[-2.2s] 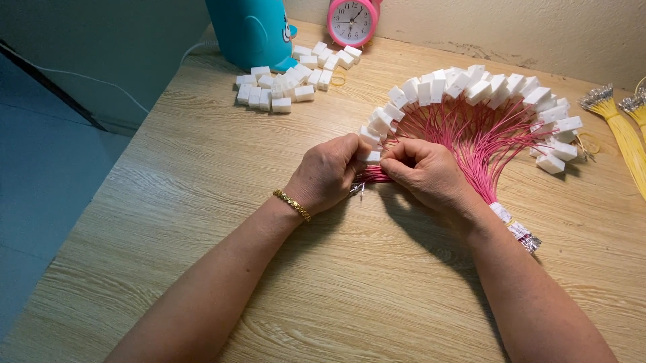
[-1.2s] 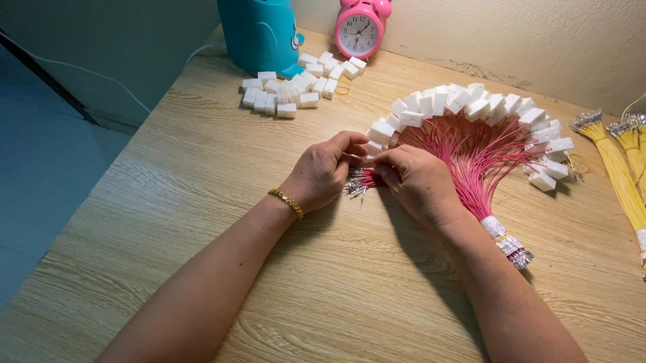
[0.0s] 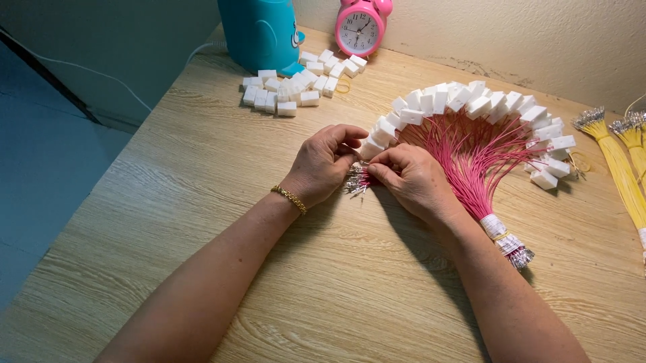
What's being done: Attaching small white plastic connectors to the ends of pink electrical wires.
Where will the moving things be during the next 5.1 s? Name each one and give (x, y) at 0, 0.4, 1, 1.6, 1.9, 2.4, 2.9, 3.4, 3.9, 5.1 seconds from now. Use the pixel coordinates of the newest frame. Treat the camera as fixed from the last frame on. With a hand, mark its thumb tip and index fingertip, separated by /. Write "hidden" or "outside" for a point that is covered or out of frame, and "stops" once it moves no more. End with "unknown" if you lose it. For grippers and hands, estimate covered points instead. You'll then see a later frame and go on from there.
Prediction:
small white plastic connector: hidden hidden hidden hidden hidden hidden (349, 121) (355, 146) (359, 150) (361, 157)
thin pink wire: (367, 163) (375, 156) (372, 160) (369, 160) (369, 162) (371, 161) (373, 159) (378, 153) (382, 155) (381, 162)
left hand: (354, 154)/(366, 131) (346, 156)/(371, 136) (338, 90)/(331, 75) (335, 103)/(327, 90) (339, 103)/(329, 90) (347, 111)/(336, 98) (351, 128)/(350, 105) (357, 162)/(360, 136) (352, 158)/(360, 137) (352, 164)/(365, 145)
right hand: (370, 165)/(370, 164) (377, 162)/(373, 157) (375, 162)/(371, 159) (374, 163)/(372, 161) (374, 164)/(371, 163) (372, 167)/(368, 167) (375, 163)/(371, 164) (381, 160)/(379, 159) (387, 162)/(385, 160) (384, 168)/(383, 171)

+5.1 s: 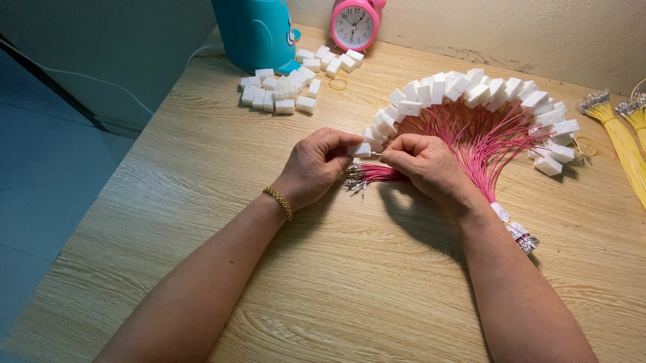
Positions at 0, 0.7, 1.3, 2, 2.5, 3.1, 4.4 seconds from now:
left hand: (351, 158)/(362, 138) (354, 163)/(367, 144) (358, 161)/(370, 148) (360, 162)/(375, 148) (362, 162)/(373, 152) (362, 159)/(371, 149) (361, 157)/(368, 150)

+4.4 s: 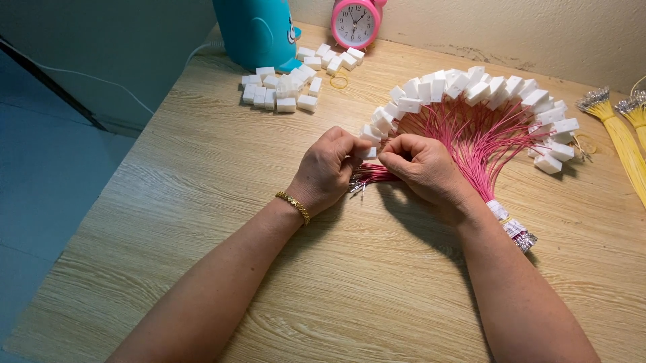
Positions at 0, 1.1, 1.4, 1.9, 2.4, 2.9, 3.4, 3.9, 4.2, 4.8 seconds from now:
small white plastic connector: (368, 152) (368, 155) (368, 153) (379, 129) (379, 122) stops
thin pink wire: (380, 152) (379, 155) (379, 153) (396, 128) hidden hidden hidden hidden hidden hidden
left hand: (363, 156)/(369, 149) (363, 158)/(370, 150) (362, 156)/(370, 148) (365, 155)/(369, 118) (355, 157)/(366, 117) (346, 158)/(366, 117) (344, 153)/(366, 122) (359, 151)/(368, 144) (357, 148)/(369, 139) (323, 92)/(317, 84)
right hand: (383, 161)/(379, 159) (380, 163)/(377, 163) (383, 161)/(380, 160) (397, 130)/(395, 127) (391, 136)/(394, 132) (375, 164)/(375, 162) (380, 152)/(379, 150) (375, 157)/(373, 152) stops

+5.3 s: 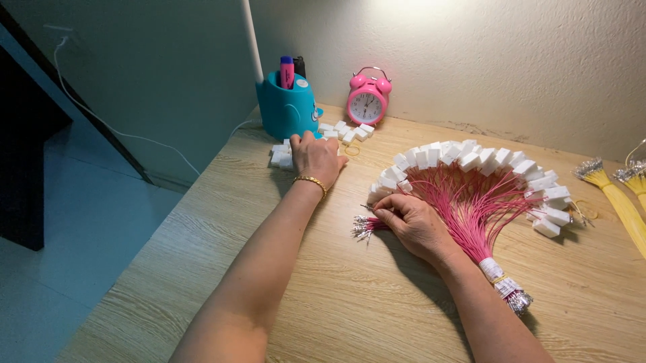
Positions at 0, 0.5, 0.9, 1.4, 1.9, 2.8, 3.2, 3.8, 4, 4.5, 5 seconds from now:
small white plastic connector: hidden (346, 185) (351, 198) (356, 197) (353, 195) (360, 189) (362, 193) (367, 201) (370, 203) stops
thin pink wire: (370, 209) (376, 202) (375, 202) (376, 200) (377, 202) (379, 203) (383, 203) stops
left hand: (345, 157)/(333, 153) (339, 181)/(347, 174) (348, 198)/(351, 184) (354, 199)/(354, 187) (353, 202)/(352, 185) (358, 193)/(362, 178) (360, 197)/(364, 182) (365, 205)/(370, 191) (366, 209)/(372, 195) stops
right hand: (378, 210)/(374, 209) (381, 205)/(378, 205) (380, 204)/(378, 205) (379, 204)/(378, 204) (381, 204)/(380, 205) (384, 207)/(383, 208) (388, 209)/(386, 212) (388, 211)/(388, 213) (385, 212)/(385, 212) stops

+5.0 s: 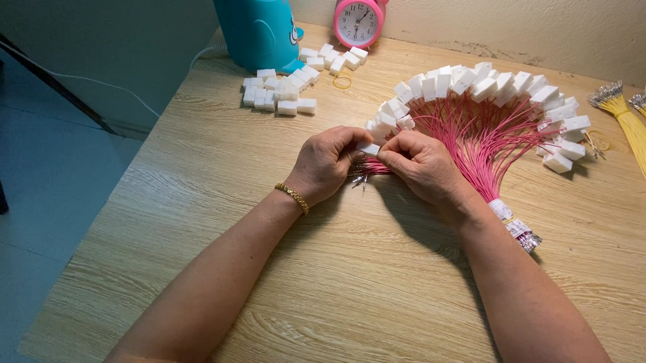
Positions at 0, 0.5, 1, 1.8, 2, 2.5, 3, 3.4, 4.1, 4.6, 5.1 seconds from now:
small white plastic connector: (368, 148) (369, 148) (370, 146) (423, 94) (428, 88) stops
small white plastic connector: (306, 106) (306, 106) (306, 106) (306, 106) (306, 106) (306, 106) (306, 106) (306, 106) (322, 106) (335, 106) (347, 123)
thin pink wire: (382, 149) (381, 149) (383, 146) (437, 100) hidden hidden hidden hidden hidden hidden hidden
thin pink wire: hidden hidden hidden hidden hidden hidden hidden (378, 149) (374, 143) (378, 136) (378, 134)
left hand: (366, 151)/(371, 139) (366, 150)/(372, 140) (364, 146)/(370, 135) (363, 151)/(370, 135) (360, 151)/(369, 140) (351, 142)/(370, 130) (352, 137)/(369, 128) (360, 144)/(370, 140) (311, 102)/(319, 91) (333, 105)/(335, 92) (335, 109)/(340, 103)
right hand: (383, 154)/(380, 155) (384, 154)/(381, 154) (386, 152)/(384, 153) (431, 105)/(430, 104) (435, 110)/(440, 105) (384, 156)/(382, 152) (382, 155)/(387, 154) (385, 153)/(387, 152) (383, 144)/(378, 144) (386, 139)/(381, 141) (384, 137)/(380, 140)

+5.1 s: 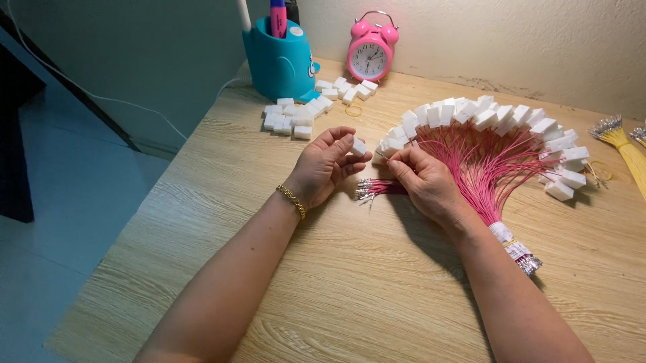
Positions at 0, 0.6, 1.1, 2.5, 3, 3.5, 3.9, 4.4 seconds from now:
small white plastic connector: (357, 147) (364, 156) (367, 156) (378, 167) (380, 167) (381, 164) (394, 148) (394, 139)
thin pink wire: (386, 158) (386, 163) (388, 161) (389, 168) (391, 167) (392, 164) (409, 147) hidden
left hand: (347, 135)/(351, 130) (356, 151)/(367, 142) (358, 162)/(370, 147) (374, 166)/(384, 160) (375, 168)/(385, 160) (376, 165)/(385, 157) (375, 164)/(389, 138) (364, 162)/(385, 133)
right hand: (391, 161)/(387, 164) (392, 164)/(390, 164) (394, 166)/(393, 162) (392, 173)/(393, 174) (391, 171)/(392, 172) (394, 169)/(394, 168) (411, 150)/(411, 146) (401, 156)/(397, 152)

